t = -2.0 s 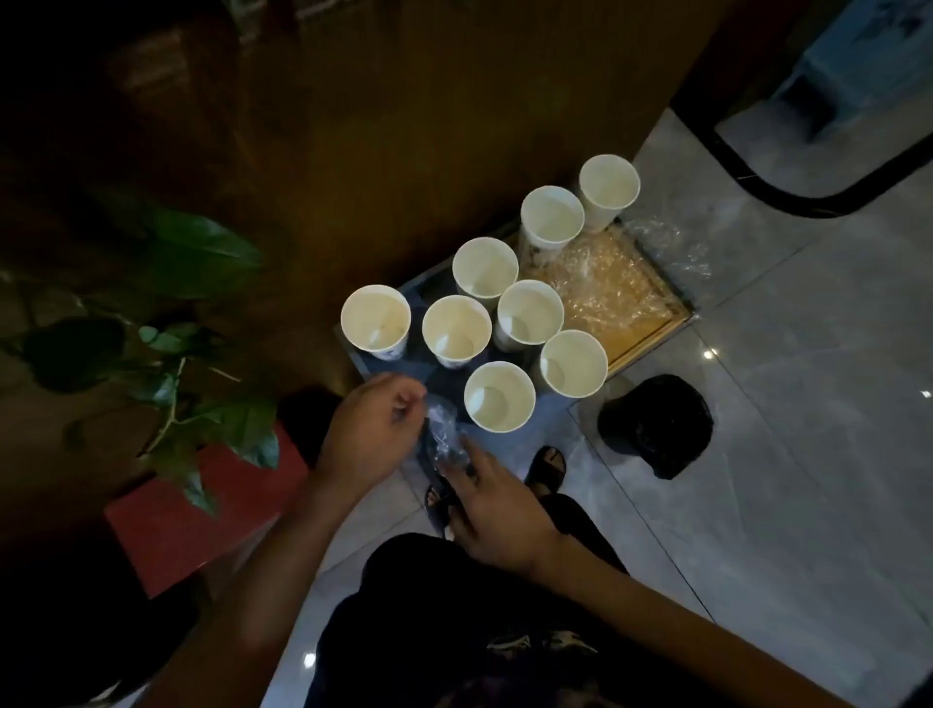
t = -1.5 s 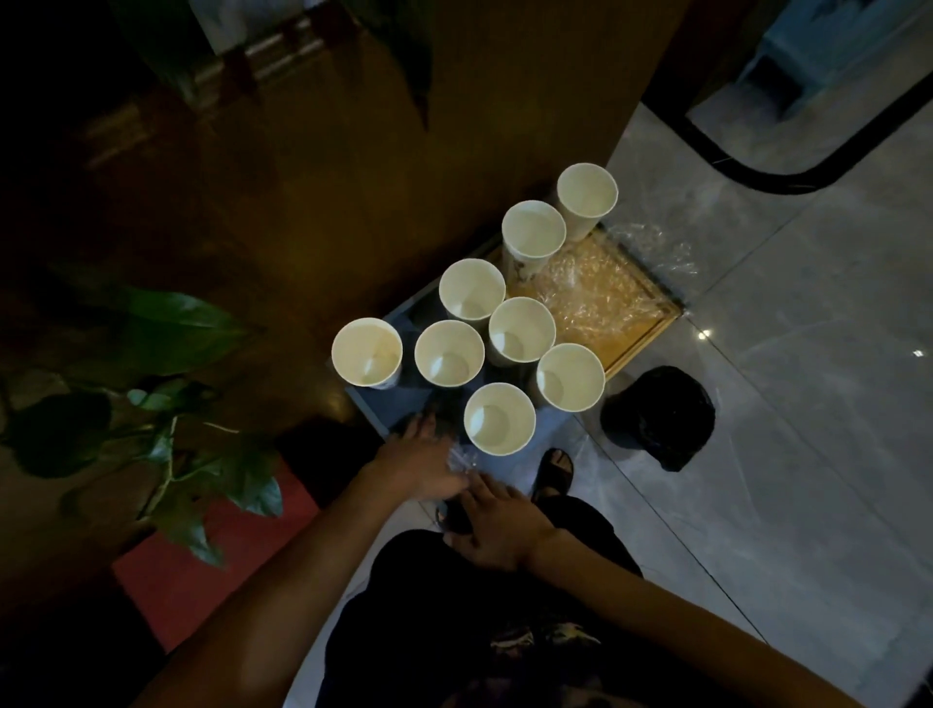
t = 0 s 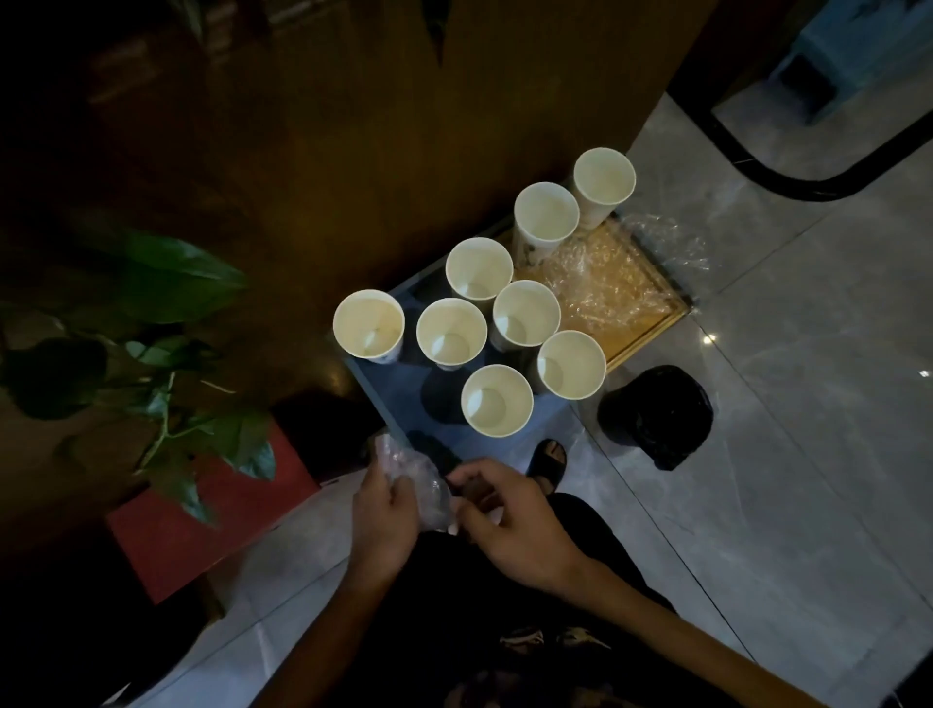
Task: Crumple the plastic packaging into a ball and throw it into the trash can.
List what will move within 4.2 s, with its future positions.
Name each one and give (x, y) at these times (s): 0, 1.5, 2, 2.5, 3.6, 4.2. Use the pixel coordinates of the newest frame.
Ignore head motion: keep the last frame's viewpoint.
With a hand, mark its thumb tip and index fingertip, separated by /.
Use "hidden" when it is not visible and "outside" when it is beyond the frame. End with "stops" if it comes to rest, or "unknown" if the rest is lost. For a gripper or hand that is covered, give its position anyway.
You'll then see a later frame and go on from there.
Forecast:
small clear plastic wrapper: (418, 482) hidden hidden (879, 592) (813, 476) hidden
right hand: (456, 503)/(451, 478) (472, 500)/(462, 515) (607, 526)/(578, 546) (845, 568)/(879, 621) (803, 449)/(778, 462) (806, 456)/(827, 461)

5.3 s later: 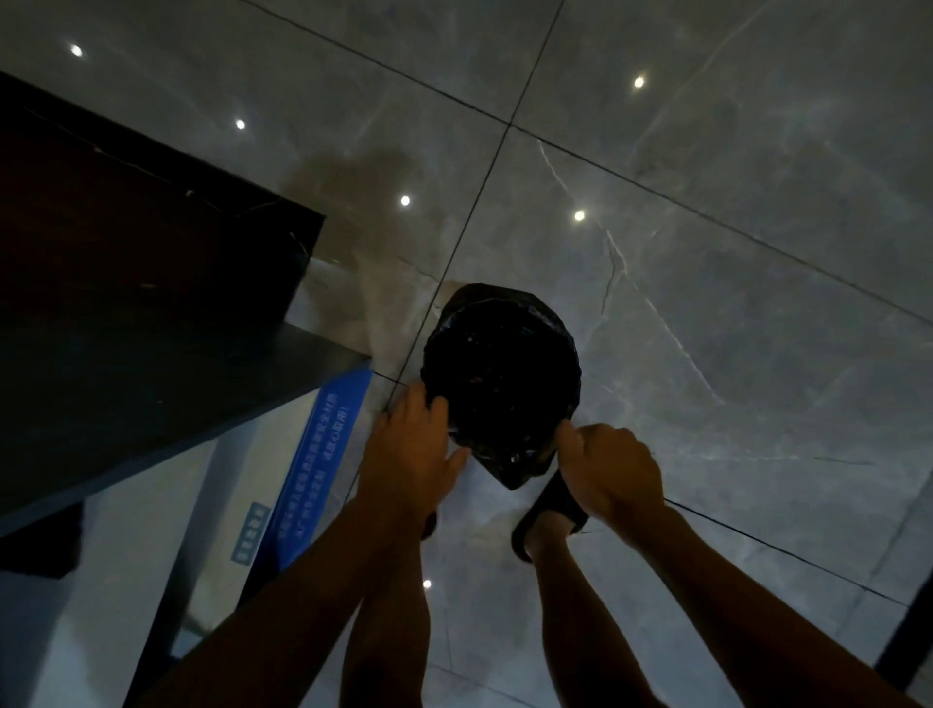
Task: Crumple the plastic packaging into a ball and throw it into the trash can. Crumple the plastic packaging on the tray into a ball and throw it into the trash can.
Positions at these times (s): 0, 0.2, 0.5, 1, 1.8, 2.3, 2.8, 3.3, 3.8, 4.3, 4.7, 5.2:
small clear plastic wrapper: hidden hidden (539, 411) (506, 370) (499, 391) (494, 406) (494, 406) (494, 406) hidden hidden hidden hidden
left hand: (469, 444)/(442, 386) (459, 434)/(424, 354) (462, 432)/(433, 353) (463, 430)/(443, 358) (429, 555)/(418, 481) outside outside outside outside unknown
right hand: (569, 416)/(573, 465) (551, 410)/(555, 426) (523, 410)/(535, 400) (495, 388)/(531, 355) (590, 526)/(606, 480) outside outside outside unknown

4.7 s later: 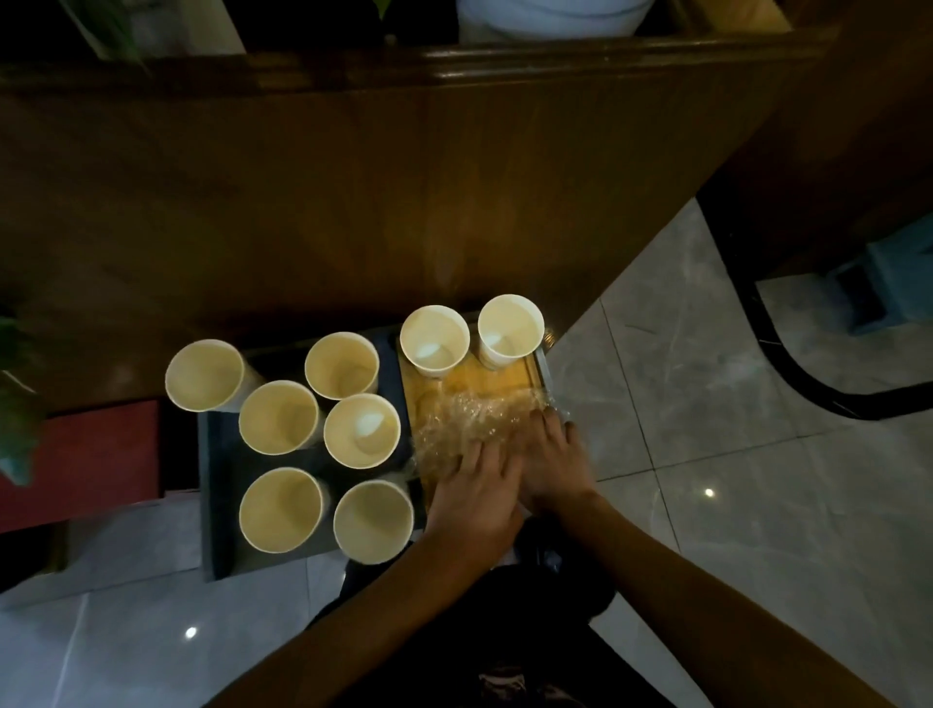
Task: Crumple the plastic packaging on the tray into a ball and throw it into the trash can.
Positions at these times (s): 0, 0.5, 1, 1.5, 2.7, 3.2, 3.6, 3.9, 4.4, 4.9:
large clear plastic wrapper: (481, 429) (505, 448) (515, 448) (530, 457) (609, 529) (635, 561) (693, 669) outside outside outside
left hand: (521, 502)/(512, 458) (509, 489)/(498, 413) (493, 463)/(494, 400) (512, 443)/(514, 426) (643, 510)/(613, 497) (709, 600)/(691, 598) (728, 697)/outside unknown
right hand: (514, 473)/(524, 439) (523, 479)/(524, 438) (528, 460)/(529, 421) (513, 479)/(543, 428) (619, 510)/(612, 508) (643, 595)/(663, 565) outside/(784, 685) outside outside outside

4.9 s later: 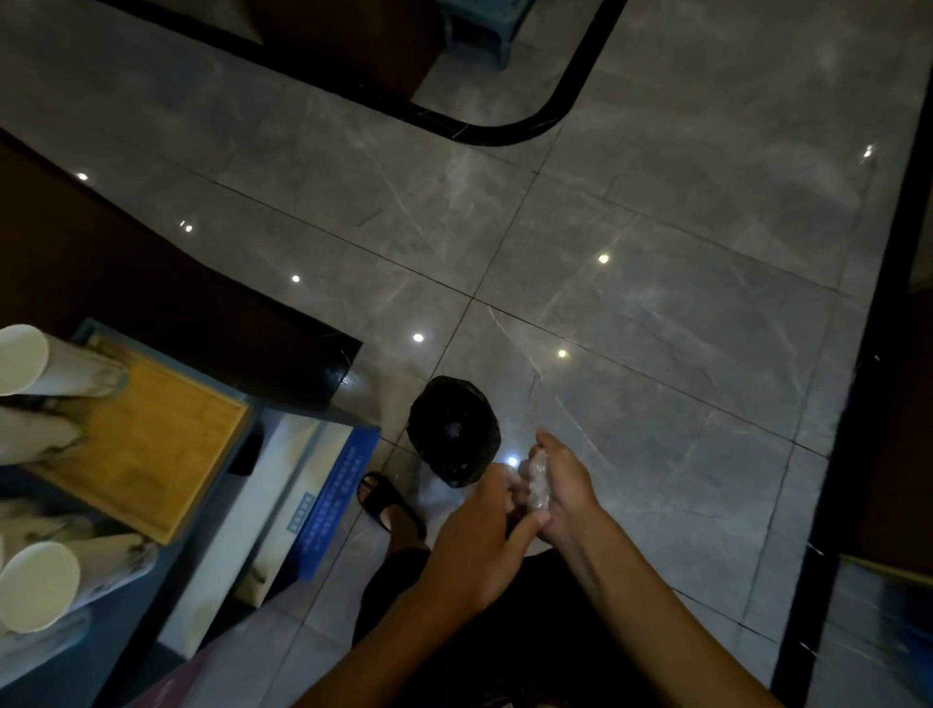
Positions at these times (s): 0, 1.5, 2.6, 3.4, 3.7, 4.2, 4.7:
large clear plastic wrapper: (538, 479) (450, 460) (441, 441) (455, 415) (457, 420) (445, 419) (445, 419)
left hand: (551, 513)/(527, 486) (459, 465)/(460, 430) (435, 455)/(438, 453) (432, 470)/(419, 426) (432, 471)/(421, 427) (418, 451)/(415, 423) (383, 476)/(383, 472)
right hand: (534, 432)/(534, 466) (449, 407)/(436, 441) (441, 434)/(443, 432) (450, 423)/(461, 407) (449, 442)/(460, 417) (463, 440)/(466, 431) (445, 450)/(449, 450)

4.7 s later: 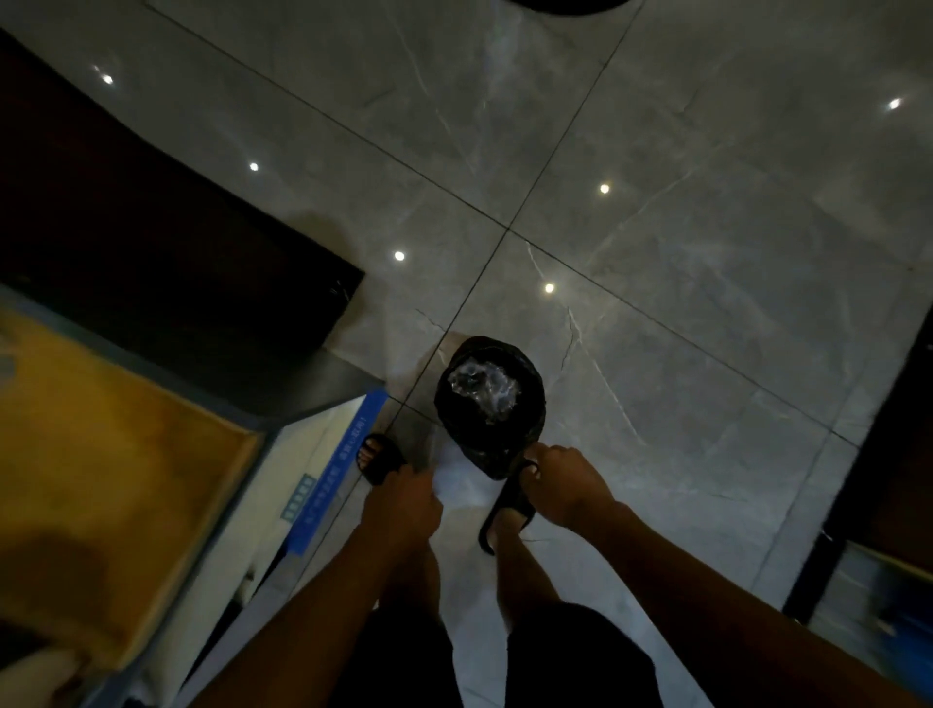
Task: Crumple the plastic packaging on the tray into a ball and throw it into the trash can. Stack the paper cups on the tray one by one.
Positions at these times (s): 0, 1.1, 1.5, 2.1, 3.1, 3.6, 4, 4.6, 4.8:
white printed paper cup with blue base: (36, 680) (36, 680) (36, 680) (36, 680) (36, 680) (36, 680) outside (36, 677) (50, 674)
left hand: (434, 494)/(429, 482) outside outside outside outside outside outside outside outside
right hand: (530, 471)/(530, 466) (543, 630)/(538, 599) (539, 673)/(540, 637) outside outside outside outside outside outside

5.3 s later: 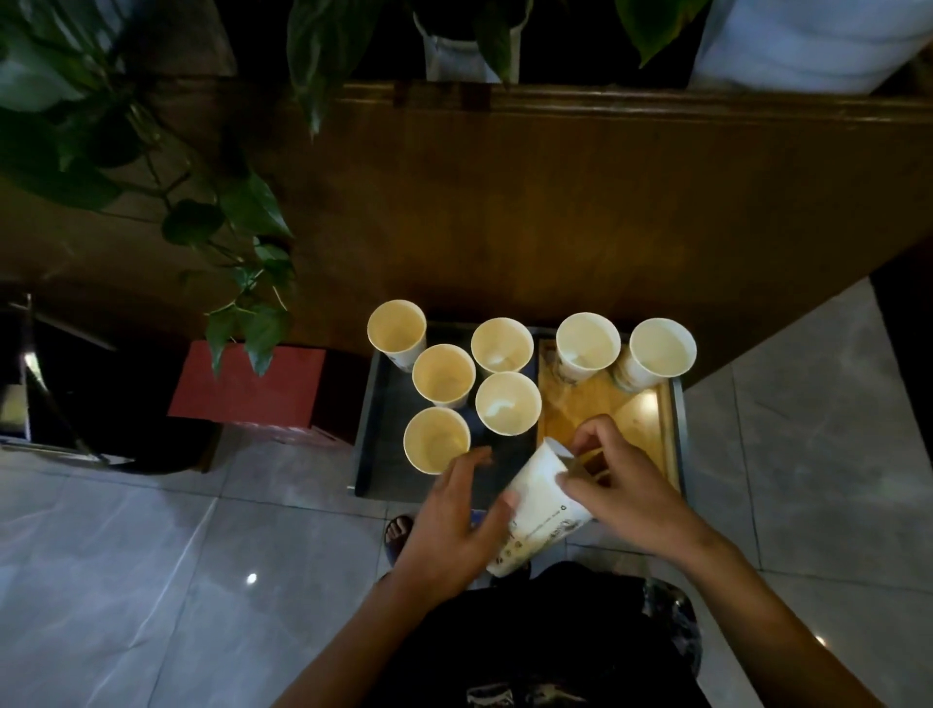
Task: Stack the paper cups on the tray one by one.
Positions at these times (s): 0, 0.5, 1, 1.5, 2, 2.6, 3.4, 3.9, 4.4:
white printed paper cup with blue base: (536, 507) (536, 501) (540, 492) (560, 497) (568, 508) (567, 506) (605, 477) (617, 438) (593, 464)
white printed paper cup with blue base: (437, 441) (437, 441) (437, 441) (440, 440) (425, 466) (427, 497) (470, 509) (511, 511) (523, 515)
left hand: (522, 498)/(502, 453) (562, 526)/(524, 459) (492, 465)/(486, 455) (482, 473)/(407, 417) (438, 486)/(389, 445) (435, 488)/(387, 440) (496, 489)/(467, 447) (542, 536)/(510, 450) (552, 566)/(519, 461)
right hand: (560, 477)/(573, 452) (558, 440)/(544, 427) (552, 417)/(540, 412) (581, 425)/(570, 419) (589, 438)/(578, 434) (590, 435)/(585, 432) (655, 422)/(636, 418) (672, 391)/(656, 383) (633, 420)/(604, 408)

